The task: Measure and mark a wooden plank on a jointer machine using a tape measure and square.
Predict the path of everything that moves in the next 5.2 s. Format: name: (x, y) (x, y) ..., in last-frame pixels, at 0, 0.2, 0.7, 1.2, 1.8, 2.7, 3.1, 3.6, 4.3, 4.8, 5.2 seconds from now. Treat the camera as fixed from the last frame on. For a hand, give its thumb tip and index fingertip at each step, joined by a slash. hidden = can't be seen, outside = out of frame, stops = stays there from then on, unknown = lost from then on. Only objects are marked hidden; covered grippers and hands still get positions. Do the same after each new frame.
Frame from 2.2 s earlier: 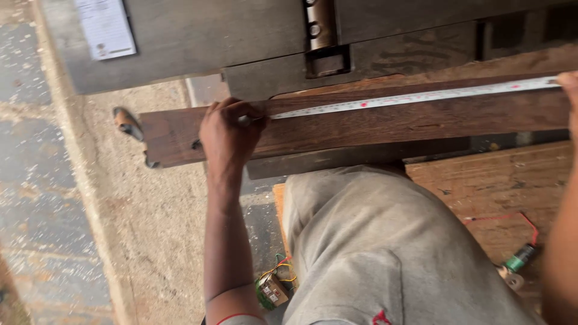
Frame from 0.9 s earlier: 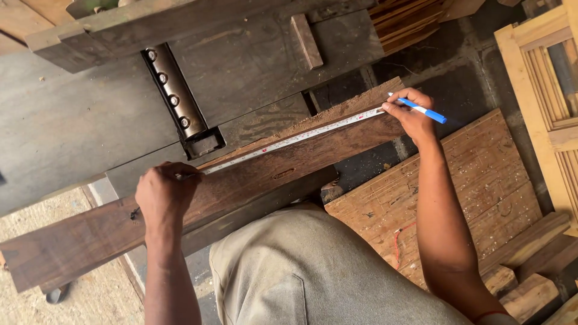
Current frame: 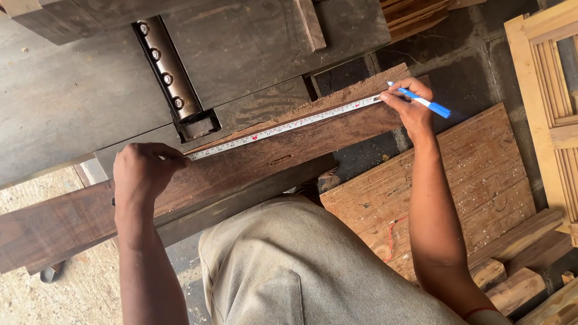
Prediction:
white tape measure: (282, 128) (282, 129) (282, 129) (281, 130) (283, 130) (285, 130) (297, 130) (306, 128) (302, 120) stops
blue and white pen: (420, 100) (422, 97) (424, 100) (423, 101) (423, 101) (425, 99) (417, 105) (413, 102) (402, 125) (328, 148) (338, 143)
left hand: (181, 158)/(182, 155) (182, 159)/(182, 157) (185, 159)/(181, 156) (185, 161)/(182, 158) (186, 161)/(183, 157) (191, 162)/(186, 156) (211, 159)/(212, 157) (215, 159)/(217, 158) (215, 155)/(214, 154) (215, 153)/(211, 151) (214, 152)/(212, 149)
right hand: (384, 96)/(389, 91) (383, 96)/(391, 90) (384, 97)/(392, 91) (383, 97)/(391, 93) (386, 98)/(393, 92) (387, 96)/(394, 90) (379, 105)/(387, 101) (384, 103)/(395, 97) (394, 114)/(378, 111) (310, 132)/(311, 126) (323, 130)/(319, 122)

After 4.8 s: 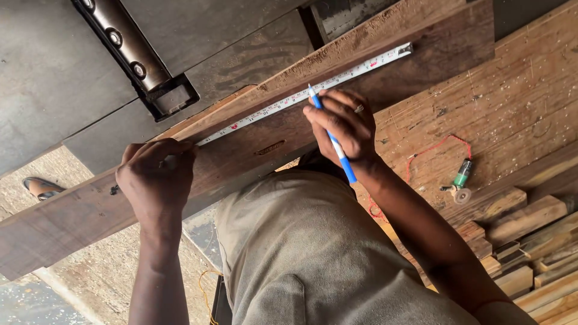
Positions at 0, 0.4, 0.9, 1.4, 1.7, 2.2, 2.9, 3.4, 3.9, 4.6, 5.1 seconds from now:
blue and white pen: (332, 136) (345, 131) (355, 121) (352, 113) (348, 118) (345, 119) (343, 120) (343, 121) (341, 121) (347, 122) (366, 114)
right hand: (309, 112)/(308, 108) (325, 112)/(319, 103) (314, 111)/(313, 107) (307, 108)/(309, 102) (302, 110)/(305, 106) (297, 111)/(304, 106) (293, 110)/(303, 108) (295, 110)/(302, 108) (293, 111)/(302, 108) (300, 113)/(307, 113) (317, 107)/(323, 105)

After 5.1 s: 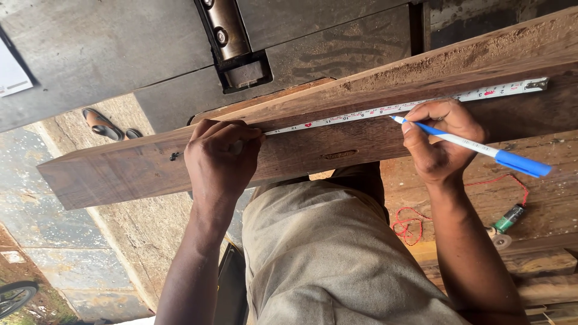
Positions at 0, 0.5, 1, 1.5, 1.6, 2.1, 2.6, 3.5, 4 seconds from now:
white tape measure: (397, 107) (397, 105) (395, 103) (388, 109) (386, 110) (374, 113) (375, 112) (369, 115) (347, 117)
blue and white pen: (470, 144) (472, 140) (472, 140) (418, 155) (405, 155) (391, 159) (357, 221) (382, 161) (378, 160)
right hand: (408, 120)/(415, 119) (412, 117)/(417, 117) (415, 116)/(420, 116) (360, 135)/(366, 131) (348, 135)/(355, 130) (336, 136)/(347, 130) (312, 190)/(318, 189) (333, 137)/(342, 132) (328, 136)/(340, 131)

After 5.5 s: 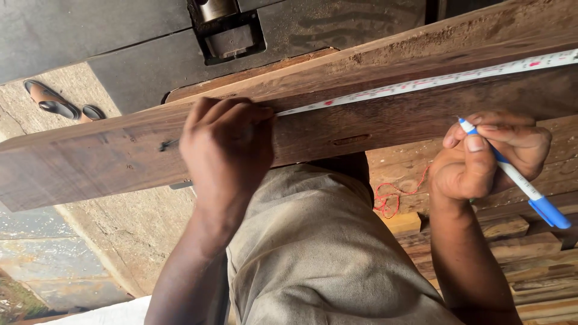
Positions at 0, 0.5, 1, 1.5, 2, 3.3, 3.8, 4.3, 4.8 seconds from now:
white tape measure: (420, 84) (429, 85) (427, 87) (446, 83) (427, 86) (458, 85) (454, 88) (426, 96) (403, 97)
blue and white pen: (512, 172) (478, 119) (473, 112) (472, 107) (472, 109) (488, 196) (439, 152) (426, 142) (423, 142)
left hand: (269, 113)/(269, 112) (347, 100)/(352, 100) (358, 99)/(361, 100) (361, 100)/(363, 100) (338, 102)/(335, 98) (300, 107)/(303, 110) (300, 110)/(306, 112) (296, 114)/(299, 115) (292, 114)/(299, 114)
right hand: (485, 133)/(498, 133) (438, 82)/(456, 70) (421, 84)/(442, 77) (421, 84)/(444, 78) (420, 85)/(447, 79) (475, 175)/(450, 147) (383, 118)/(384, 107) (362, 115)/(368, 111) (359, 114)/(364, 109)

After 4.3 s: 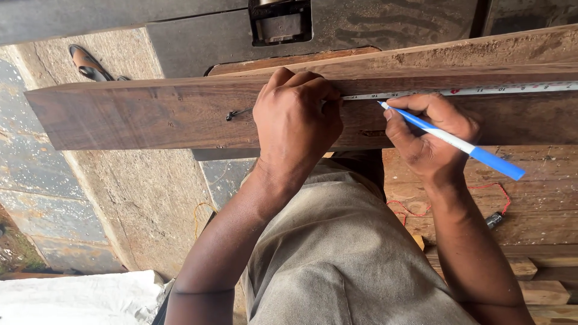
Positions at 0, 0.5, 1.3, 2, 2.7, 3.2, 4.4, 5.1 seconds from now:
white tape measure: (456, 91) (434, 91) (426, 91) (427, 93) (450, 98) (325, 103) (255, 111) (284, 102)
blue and white pen: (450, 139) (447, 137) (446, 140) (447, 143) outside outside (461, 110) (496, 62)
left hand: (330, 97)/(333, 98) (325, 97)/(332, 98) (326, 98)/(333, 97) (327, 102)/(334, 100) (310, 86)/(318, 87) (145, 113)/(140, 95) (140, 110)/(138, 100) (147, 124)/(139, 115)
right hand: (391, 108)/(396, 105) (388, 104)/(394, 101) (391, 105)/(393, 104) (388, 109)/(393, 106) outside (516, 91)/(523, 93) (393, 103)/(419, 105) (437, 73)/(462, 77)

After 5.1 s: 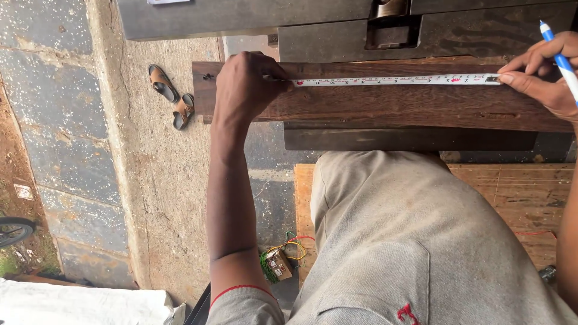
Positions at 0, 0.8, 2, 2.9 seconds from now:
blue and white pen: (562, 65) (566, 70) (565, 81) (560, 56)

